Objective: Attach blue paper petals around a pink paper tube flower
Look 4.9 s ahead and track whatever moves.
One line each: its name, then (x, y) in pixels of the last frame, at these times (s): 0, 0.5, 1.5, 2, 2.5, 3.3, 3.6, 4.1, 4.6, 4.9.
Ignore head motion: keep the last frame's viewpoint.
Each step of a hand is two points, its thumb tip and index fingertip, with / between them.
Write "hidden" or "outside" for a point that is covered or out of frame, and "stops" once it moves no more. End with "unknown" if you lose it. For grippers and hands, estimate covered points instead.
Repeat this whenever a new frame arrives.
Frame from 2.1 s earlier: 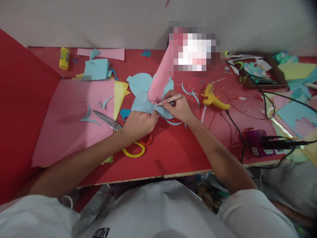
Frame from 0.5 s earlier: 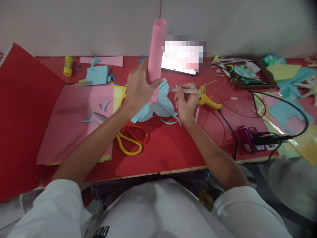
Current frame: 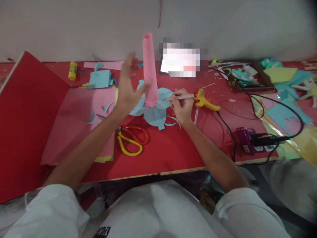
white pen: (180, 97) (180, 97) (169, 101) (166, 102) (167, 103) (167, 103) (167, 103) (171, 101) (167, 104) (166, 106)
left hand: (150, 82)/(140, 58) (156, 94)/(150, 77) (146, 115)/(150, 112) (147, 115)/(151, 112) (147, 115)/(150, 114) (148, 117)/(151, 116) (148, 117)/(151, 117) (149, 117)/(151, 119) stops
right hand: (172, 94)/(171, 99) (172, 93)/(169, 98) (158, 103)/(160, 105) (156, 104)/(160, 105) (157, 105)/(161, 107) (158, 106)/(162, 108) (158, 106)/(161, 109) (161, 104)/(164, 107) (160, 108)/(163, 111) (158, 111)/(162, 113)

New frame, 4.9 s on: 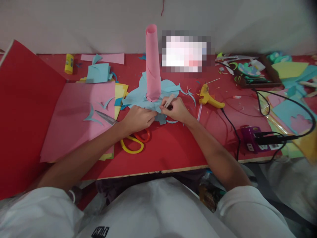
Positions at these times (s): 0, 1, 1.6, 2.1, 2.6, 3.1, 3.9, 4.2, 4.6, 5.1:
white pen: (168, 102) (167, 102) (168, 101) (168, 102) (168, 101) (168, 101) (182, 93) (176, 95) (174, 102) (173, 102)
left hand: (150, 116)/(154, 117) (150, 115)/(154, 116) (150, 115)/(155, 116) (150, 115)/(155, 116) (150, 115)/(154, 116) (150, 115)/(155, 116) (149, 112)/(154, 111) (147, 95)/(141, 74) (149, 90)/(149, 75) (154, 97)/(147, 78)
right hand: (160, 108)/(164, 110) (158, 106)/(163, 108) (160, 104)/(164, 107) (160, 105)/(164, 108) (159, 105)/(164, 108) (158, 105)/(163, 108) (171, 90)/(169, 94) (170, 90)/(165, 87) (166, 98)/(160, 94) (167, 98)/(162, 94)

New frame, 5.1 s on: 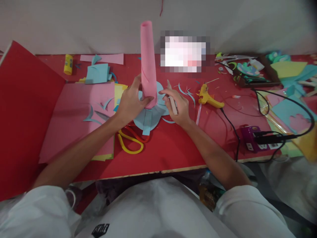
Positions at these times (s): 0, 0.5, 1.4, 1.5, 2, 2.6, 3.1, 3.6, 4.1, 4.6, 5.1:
pink paper tube flower with blue petals: (150, 93) (154, 87) (150, 89) (150, 89) (151, 88) (150, 86) (150, 88) stops
white pen: (172, 102) (173, 100) (169, 102) (168, 102) (168, 101) (172, 99) (176, 97) (165, 105) stops
left hand: (153, 97)/(147, 78) (152, 92)/(152, 73) (154, 98)/(150, 81) (155, 99)/(150, 82) (154, 99)/(149, 78) (155, 95)/(147, 74) (146, 111)/(146, 110) (150, 117)/(149, 112) stops
right hand: (167, 98)/(161, 94) (162, 98)/(161, 91) (161, 99)/(157, 94) (161, 100)/(157, 93) (161, 99)/(157, 93) (166, 95)/(162, 90) (166, 95)/(161, 98) (156, 105)/(154, 105) (153, 108)/(155, 106) (156, 105)/(159, 106) (154, 108)/(157, 108)

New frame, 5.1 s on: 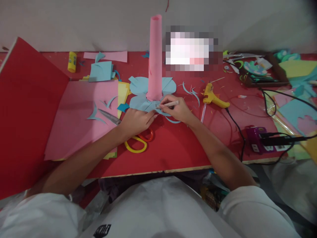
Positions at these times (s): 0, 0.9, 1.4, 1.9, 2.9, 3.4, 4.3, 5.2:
white pen: (168, 104) (169, 102) (171, 103) (168, 104) (169, 103) (171, 101) (169, 102) (173, 98)
left hand: (155, 116)/(153, 112) (155, 116)/(153, 114) (155, 116)/(152, 114) (155, 115)/(153, 114) (156, 115)/(153, 113) (156, 115)/(152, 113) (155, 115)/(152, 114) (149, 109)/(155, 97)
right hand: (159, 106)/(161, 107) (159, 103)/(162, 104) (160, 104)/(163, 107) (158, 106)/(159, 106) (160, 103)/(161, 105) (161, 101)/(162, 104) (160, 103)/(161, 104) (165, 96)/(163, 95)

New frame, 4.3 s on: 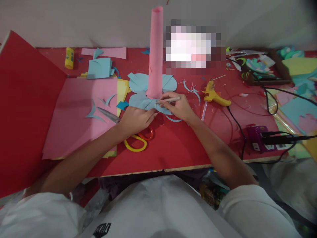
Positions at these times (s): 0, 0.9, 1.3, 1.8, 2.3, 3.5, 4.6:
white pen: (169, 100) (174, 96) (174, 96) (175, 95) (174, 96) (173, 96) (172, 98)
left hand: (155, 113)/(152, 112) (149, 107)/(155, 95) (149, 106)/(154, 94) (149, 116)/(158, 110) (148, 115)/(156, 109) (149, 115)/(156, 110) (148, 116)/(155, 113)
right hand: (160, 101)/(161, 102) (165, 94)/(163, 92) (167, 94)/(162, 92) (166, 94)/(162, 97) (162, 98)/(165, 101) (162, 99)/(164, 101) (162, 101)/(165, 104)

